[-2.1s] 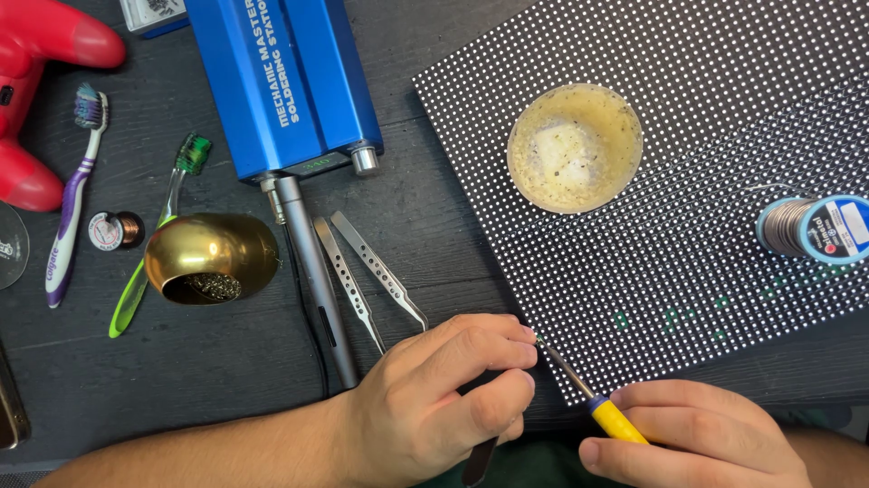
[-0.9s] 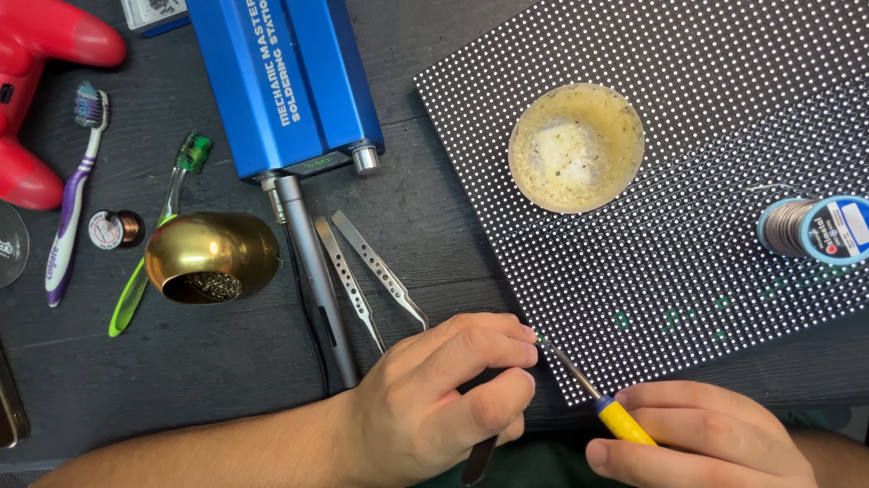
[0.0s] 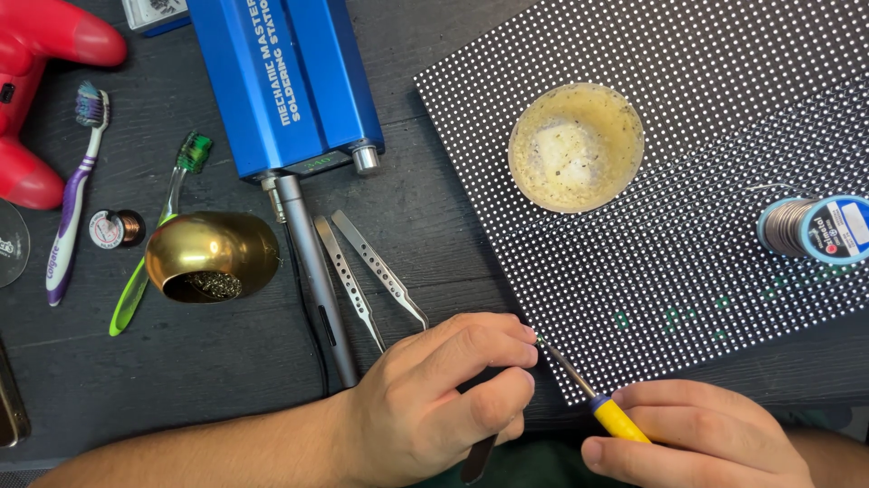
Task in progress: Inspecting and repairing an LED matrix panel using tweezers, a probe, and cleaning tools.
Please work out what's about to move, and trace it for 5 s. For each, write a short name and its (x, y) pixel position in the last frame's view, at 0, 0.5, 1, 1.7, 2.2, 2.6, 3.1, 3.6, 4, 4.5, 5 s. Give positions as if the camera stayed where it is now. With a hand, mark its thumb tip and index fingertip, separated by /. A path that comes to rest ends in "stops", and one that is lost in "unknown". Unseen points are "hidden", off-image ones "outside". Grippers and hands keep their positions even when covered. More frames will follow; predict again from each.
black tweezers: (483, 446) (484, 446) (482, 446) (483, 447) (462, 430) (430, 423) (322, 422) (404, 469) (449, 416) (471, 413) (468, 415)
yellow and blue soldering iron: (616, 420) (617, 421) (618, 421) (621, 422) (642, 434) (641, 442) (802, 443) (730, 407) (628, 425) (618, 418) (620, 412)
left hand: (527, 391)/(517, 384) (528, 391)/(519, 385) (527, 394)/(515, 387) (528, 395)/(517, 386) (490, 373)/(486, 386) (480, 403)/(482, 381) (364, 346)/(359, 348) outside/(485, 417) (474, 420)/(478, 386) (497, 404)/(489, 385) (499, 400)/(491, 381)
right hand: (631, 483)/(604, 445) (630, 481)/(606, 445) (633, 482)/(603, 445) (635, 484)/(608, 445) (652, 482)/(622, 455) outside/(619, 464) outside/(756, 465) outside/(722, 432) outside outside/(606, 441) (645, 475)/(608, 440)

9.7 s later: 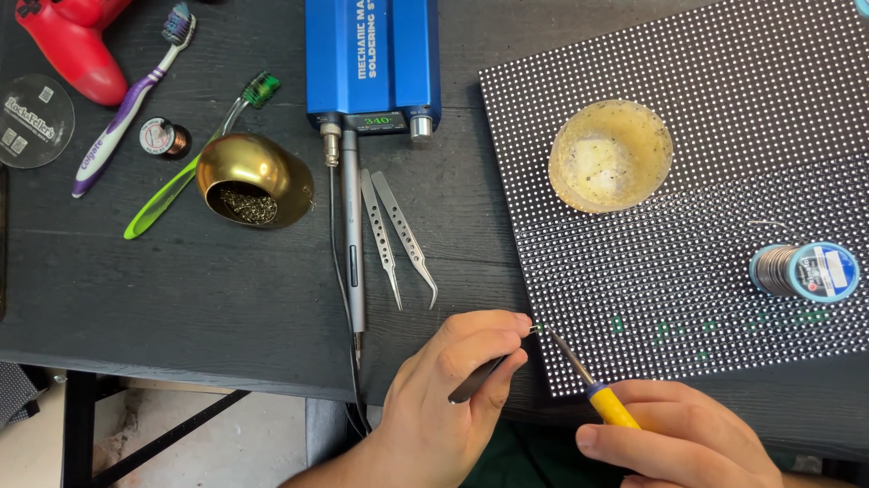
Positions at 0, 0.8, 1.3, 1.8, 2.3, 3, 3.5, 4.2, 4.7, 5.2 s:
black tweezers: (485, 370) (487, 368) (480, 355) (452, 385) (518, 415) (522, 413) (452, 427) (415, 384) (470, 388) hidden
yellow and blue soldering iron: (611, 408) (608, 407) (621, 404) (652, 430) outside outside outside outside outside hidden
LED matrix panel: (691, 194) (691, 194) (691, 194) (691, 194) (713, 200) (713, 195) (712, 175) (767, 131) (703, 186) (694, 195)
blue spool of solder wire: (804, 271) (804, 271) (804, 271) (804, 271) (804, 271) (813, 258) (858, 214) (858, 122) outside outside
round tub of yellow flux: (611, 156) (611, 156) (611, 156) (611, 156) (611, 156) (617, 144) (615, 104) (652, 68) (616, 135) (604, 148)
left hand: (516, 360)/(511, 336) (516, 359)/(513, 337) (498, 353)/(498, 326) (495, 375)/(475, 353) (626, 446)/(574, 385) (641, 436)/(561, 410) (596, 448)/(485, 427) (569, 425)/(423, 383) (609, 443)/(504, 372) (209, 415)/(221, 280)
right hand: (629, 478)/(596, 425) (623, 477)/(597, 429) (637, 479)/(610, 426) outside/(641, 452) outside (839, 388)/outside (868, 326)/outside outside (817, 373)/outside (850, 445)/outside

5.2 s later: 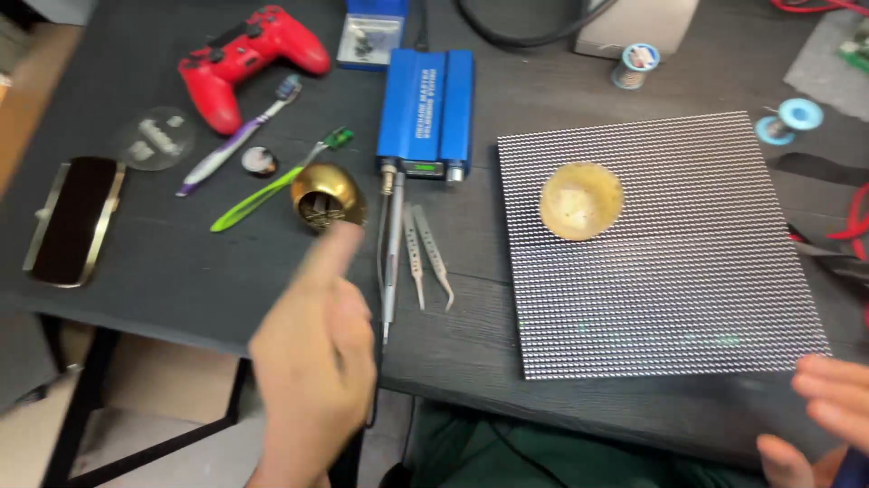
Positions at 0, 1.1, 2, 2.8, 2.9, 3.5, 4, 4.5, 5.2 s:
black tweezers: hidden (760, 373) (582, 293) (589, 311) (589, 311) (586, 309) stops
yellow and blue soldering iron: hidden (475, 353) (489, 373) (496, 370) (498, 368) stops
left hand: (337, 299)/(346, 231) (506, 430)/(479, 416) (493, 380)/(505, 371) (499, 380)/(510, 366) (504, 376)/(511, 363) (510, 367)/(519, 362) stops
right hand: (765, 450)/(823, 411) (742, 401)/(736, 345) (561, 302)/(549, 294) (559, 316)/(536, 309) (560, 314)/(540, 307) (563, 314)/(549, 302) stops

